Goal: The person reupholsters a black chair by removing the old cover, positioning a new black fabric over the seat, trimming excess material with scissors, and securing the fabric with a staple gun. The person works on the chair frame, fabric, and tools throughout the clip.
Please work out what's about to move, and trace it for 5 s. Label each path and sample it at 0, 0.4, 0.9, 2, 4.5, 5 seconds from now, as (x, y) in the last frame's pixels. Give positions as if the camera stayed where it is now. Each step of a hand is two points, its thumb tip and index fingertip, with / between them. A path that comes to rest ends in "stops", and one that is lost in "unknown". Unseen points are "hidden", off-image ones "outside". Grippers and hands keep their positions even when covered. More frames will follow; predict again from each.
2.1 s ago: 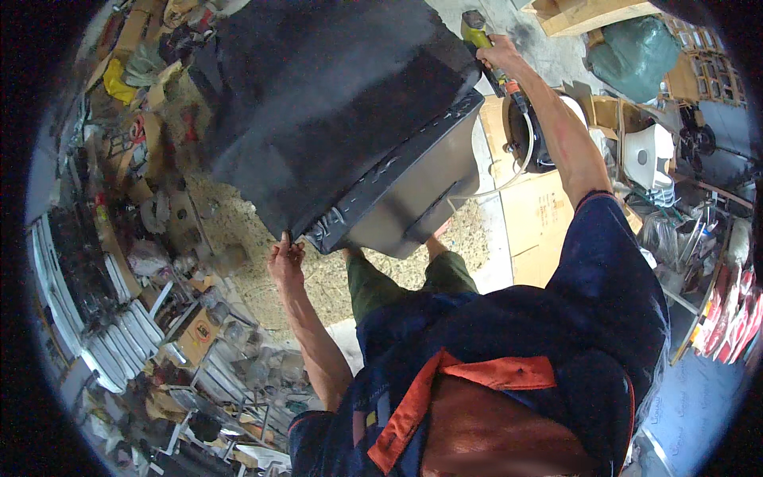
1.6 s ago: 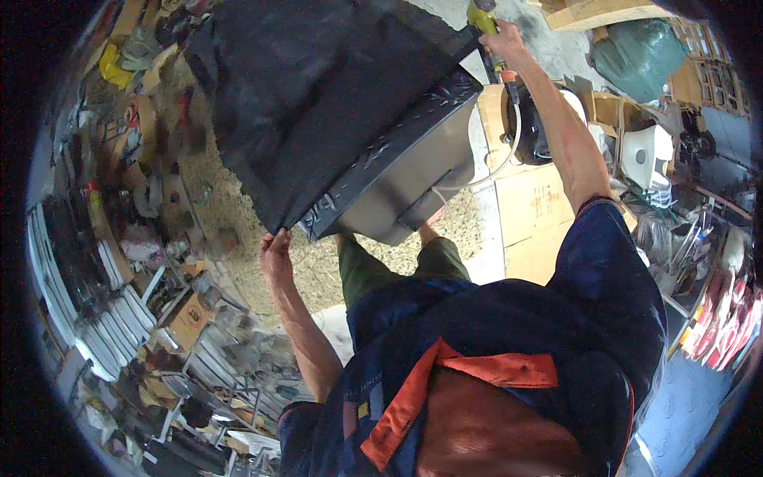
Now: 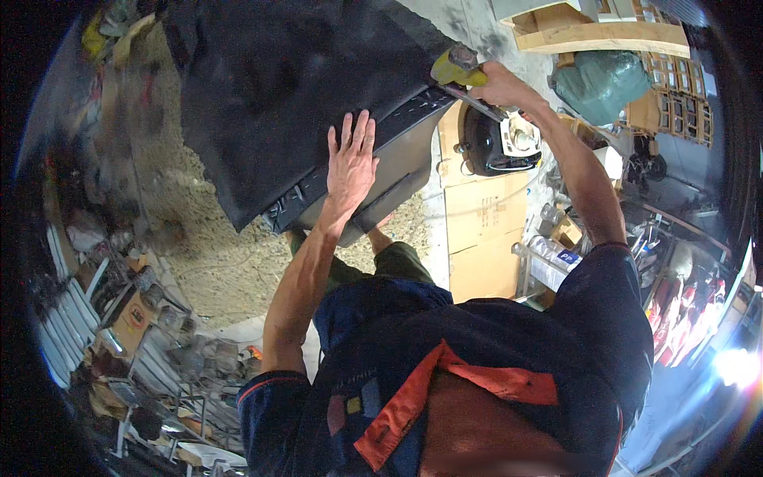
large black fabric sheet: (304, 89) (305, 85) (311, 81) (324, 93) (255, 17) (255, 17)
yellow pneumatic staple gun: (463, 74) (456, 79) (433, 88) (338, 157) hidden hidden
left hand: (376, 159)/(372, 120) (367, 167)/(354, 125) (348, 193)/(334, 151) (290, 234)/(275, 207) unknown
right hand: (471, 92)/(472, 80) (464, 94)/(470, 82) (444, 105)/(444, 94) (361, 169)/(362, 158) (119, 73)/(125, 66) (157, 109)/(165, 112)

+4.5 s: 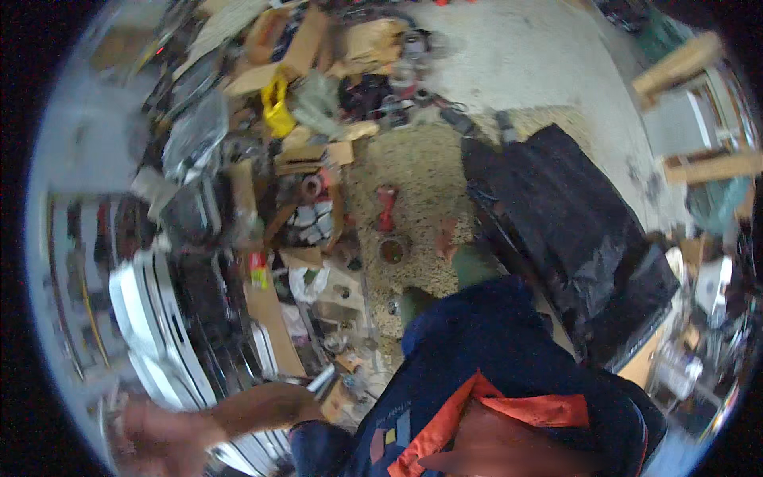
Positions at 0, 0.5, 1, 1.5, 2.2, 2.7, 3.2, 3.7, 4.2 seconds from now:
large black fabric sheet: (572, 227) (572, 227) (572, 227) (572, 227) (572, 227) (535, 196) (528, 204) (474, 226) (474, 226)
yellow pneumatic staple gun: hidden hidden (413, 197) (380, 157) (435, 236) hidden hidden hidden hidden
right hand: (442, 244)/(445, 236) (484, 290)/(489, 292) (391, 190)/(397, 192) (357, 139)/(356, 139) (439, 227)/(442, 230) (473, 157)/(469, 170) (439, 172)/(436, 183) (421, 175)/(421, 180) (398, 148)/(398, 151)

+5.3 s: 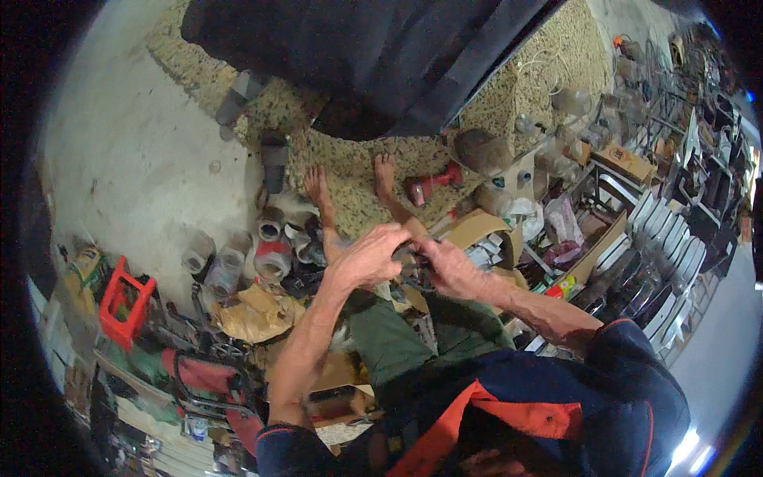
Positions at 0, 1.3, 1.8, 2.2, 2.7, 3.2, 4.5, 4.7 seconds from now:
large black fabric sheet: (381, 42) (426, 20) outside outside outside outside stops
black-handled scissors: (408, 253) (447, 143) (426, 131) (387, 109) (300, 78) (233, 72) (479, 309) (462, 285)
black fabric offcut strip: hidden hidden hidden hidden (346, 153) (338, 191) (456, 270) (437, 256)
left hand: (399, 256)/(412, 227) (390, 138)/(392, 136) (392, 146)/(388, 140) (394, 162)/(395, 151) (390, 190)/(377, 183) (406, 261)/(408, 251) (305, 225)/(299, 215) (292, 201)/(279, 189)
right hand: (426, 275)/(416, 233) (439, 172)/(455, 153) (415, 160)/(434, 143) (369, 143)/(398, 124) (274, 108)/(316, 93) (210, 90)/(252, 73) (472, 301)/(481, 303) (462, 268)/(470, 273)

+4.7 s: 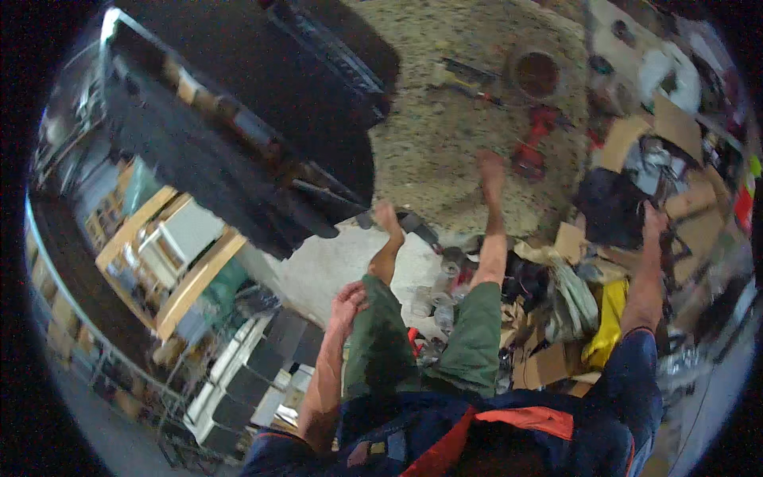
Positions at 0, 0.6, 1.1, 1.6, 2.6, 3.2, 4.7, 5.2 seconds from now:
large black fabric sheet: (203, 173) (203, 173) (244, 188) (280, 184) (279, 190) (279, 184) (277, 185) (256, 201)
left hand: (360, 292)/(360, 284) (272, 254)/(263, 257) (286, 241)/(284, 240) (282, 244)/(282, 243) (293, 237)/(294, 236) (290, 235)/(292, 229) (315, 227)/(322, 226) (296, 234)/(302, 230)
right hand: (648, 203)/(663, 201) (348, 232)/(365, 222) (388, 180)/(405, 168) (404, 180)/(418, 179) (379, 193)/(387, 195) (379, 182)/(385, 189) (372, 195)/(378, 203) (326, 220)/(332, 227)

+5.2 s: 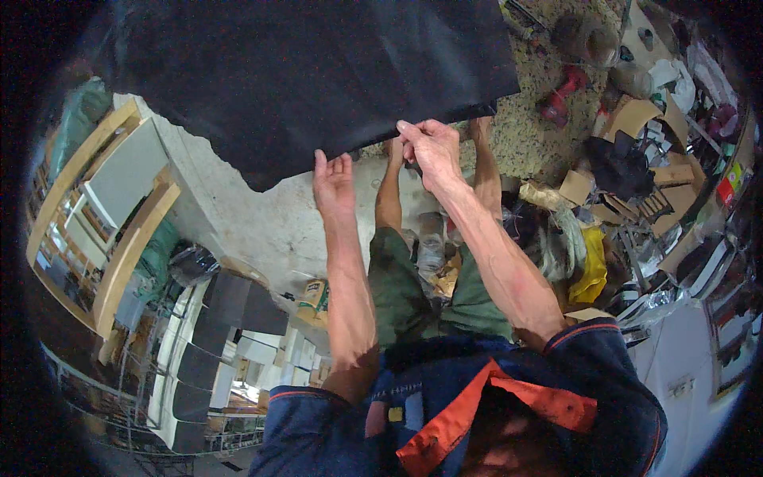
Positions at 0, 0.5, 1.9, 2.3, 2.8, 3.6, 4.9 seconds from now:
large black fabric sheet: (310, 72) (311, 80) (252, 105) outside (297, 32) (339, 85) (338, 99)
yellow pneumatic staple gun: (520, 17) hidden (499, 25) (538, 96) (494, 185) (442, 139) (489, 158)
left hand: (317, 151)/(320, 147) (294, 170)/(291, 167) (395, 190)/(370, 157) (397, 176)/(386, 136) (394, 161)/(399, 123) (407, 158)/(416, 130) (251, 185)/(256, 171)
right hand: (399, 125)/(403, 135) (399, 127)/(402, 136) (501, 31)/(506, 17) (539, 110)/(549, 102) (484, 212)/(500, 190) (445, 168)/(434, 139) (454, 188)/(477, 171)

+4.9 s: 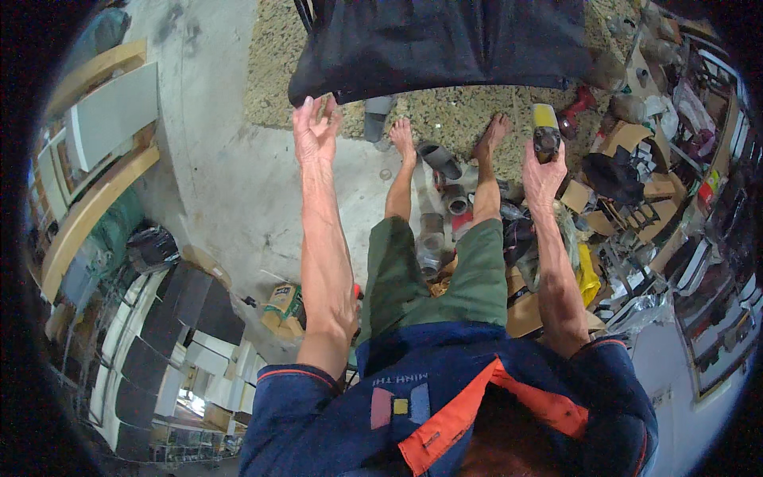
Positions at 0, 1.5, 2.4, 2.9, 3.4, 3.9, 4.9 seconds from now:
large black fabric sheet: (435, 42) (415, 37) (420, 46) (419, 45) (419, 36) (415, 38) (434, 33)
yellow pneumatic staple gun: (545, 131) (509, 145) (470, 118) (441, 110) (502, 71) (515, 47) (510, 55)
left hand: (306, 99)/(306, 95) (330, 98)/(327, 98) (332, 90)/(328, 95) (330, 88)/(328, 92) (333, 89)/(332, 95) (330, 93)/(330, 94) (370, 100)/(368, 101)
right hand: (530, 141)/(549, 131) (500, 159)/(515, 147) (481, 142)/(484, 112) (458, 131)/(459, 104) (496, 96)/(528, 76) (497, 69)/(536, 61) (382, 111)/(384, 113)

